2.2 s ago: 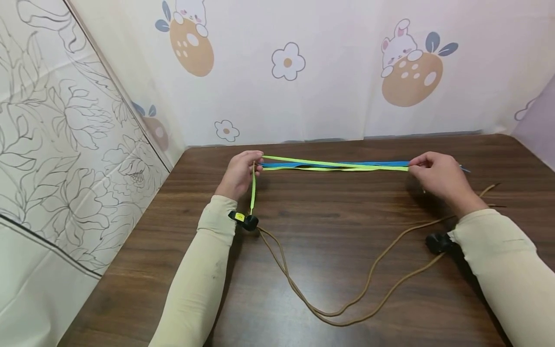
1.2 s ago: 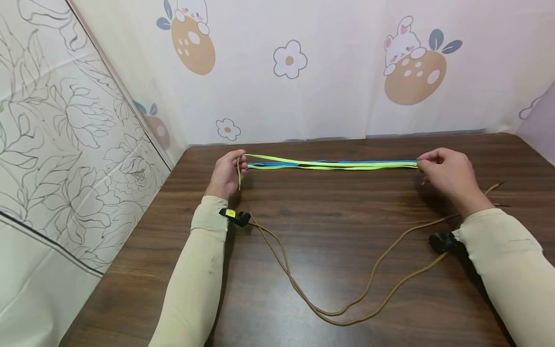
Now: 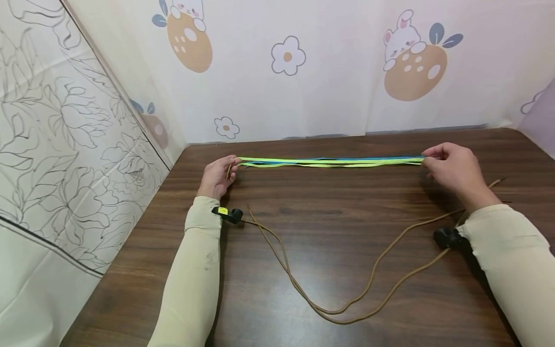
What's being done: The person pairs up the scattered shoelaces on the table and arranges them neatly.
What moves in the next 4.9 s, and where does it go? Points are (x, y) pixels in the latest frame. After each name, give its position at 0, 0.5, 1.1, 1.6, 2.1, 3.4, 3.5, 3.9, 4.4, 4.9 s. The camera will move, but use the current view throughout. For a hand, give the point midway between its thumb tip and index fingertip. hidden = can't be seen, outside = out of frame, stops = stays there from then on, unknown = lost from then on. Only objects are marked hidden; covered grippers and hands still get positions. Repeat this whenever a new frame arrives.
neon yellow shoelace: (330, 162) (332, 165) (335, 165) (335, 169) stops
right hand: (436, 157) (441, 157) (445, 160) (449, 156) (448, 156) (451, 155) (452, 156) (453, 157) (450, 155) (429, 156)

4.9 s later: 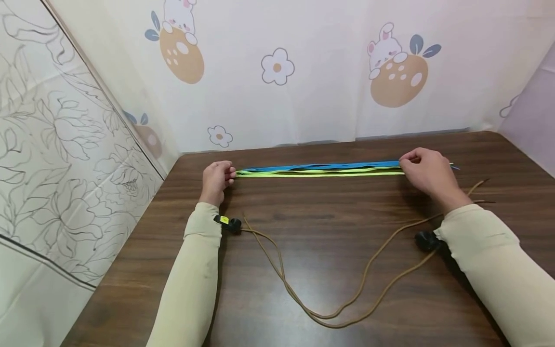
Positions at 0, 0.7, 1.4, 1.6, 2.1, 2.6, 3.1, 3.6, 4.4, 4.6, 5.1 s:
left hand: (238, 163) (272, 168) (291, 177) (295, 180) (306, 191) stops
right hand: (414, 159) (386, 174) (366, 198) (360, 204) (340, 227) (334, 268) (349, 294) stops

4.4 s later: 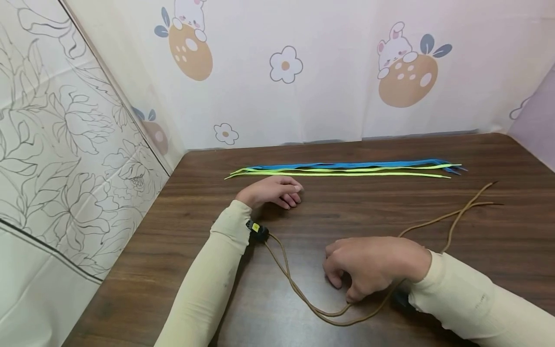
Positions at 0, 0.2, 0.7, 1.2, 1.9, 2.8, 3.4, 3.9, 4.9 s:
brown shoelace: (358, 296) (356, 295) (358, 297) (353, 299) (340, 280) (339, 274) (330, 243) (330, 224) (331, 203)
right hand: (358, 297) (358, 299) (359, 295) (355, 297) (344, 281) (350, 279) (338, 248) (338, 228) (343, 206)

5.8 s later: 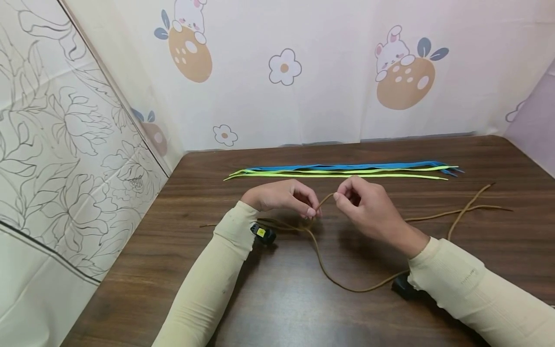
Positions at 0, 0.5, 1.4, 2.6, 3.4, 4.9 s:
brown shoelace: (331, 195) (334, 191) (339, 182) (333, 163) (328, 155) (327, 153)
left hand: (323, 215) (317, 214) (317, 218) (324, 190) (322, 176) (323, 165)
right hand: (347, 198) (351, 194) (363, 185) (364, 180) (359, 185) (360, 186)

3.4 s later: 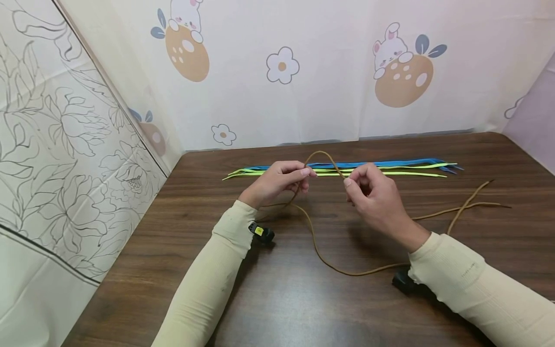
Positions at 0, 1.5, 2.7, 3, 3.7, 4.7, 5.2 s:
left hand: (320, 175) (321, 163) (316, 155) (317, 154) (312, 150) (300, 136) (289, 133)
right hand: (358, 183) (358, 184) (359, 183) (358, 182) (359, 179) (362, 178) (376, 169)

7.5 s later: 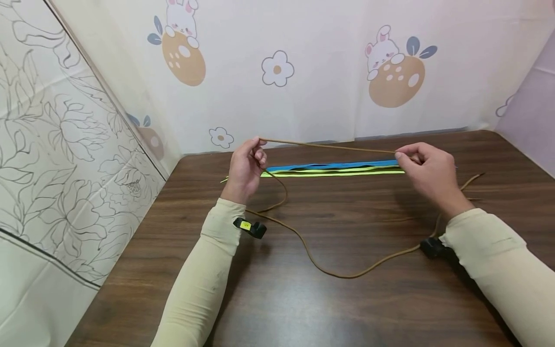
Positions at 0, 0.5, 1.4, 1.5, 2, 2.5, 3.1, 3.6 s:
brown shoelace: (330, 147) (330, 145) (330, 145) (331, 144) (333, 143) (338, 143) (342, 141) (346, 140)
left hand: (269, 140) (266, 139) (257, 140) (257, 140) (251, 137) (248, 135) (240, 134) (232, 139)
right hand: (408, 154) (414, 153) (425, 158) (430, 157) (439, 155) (449, 149) (466, 144) (478, 139)

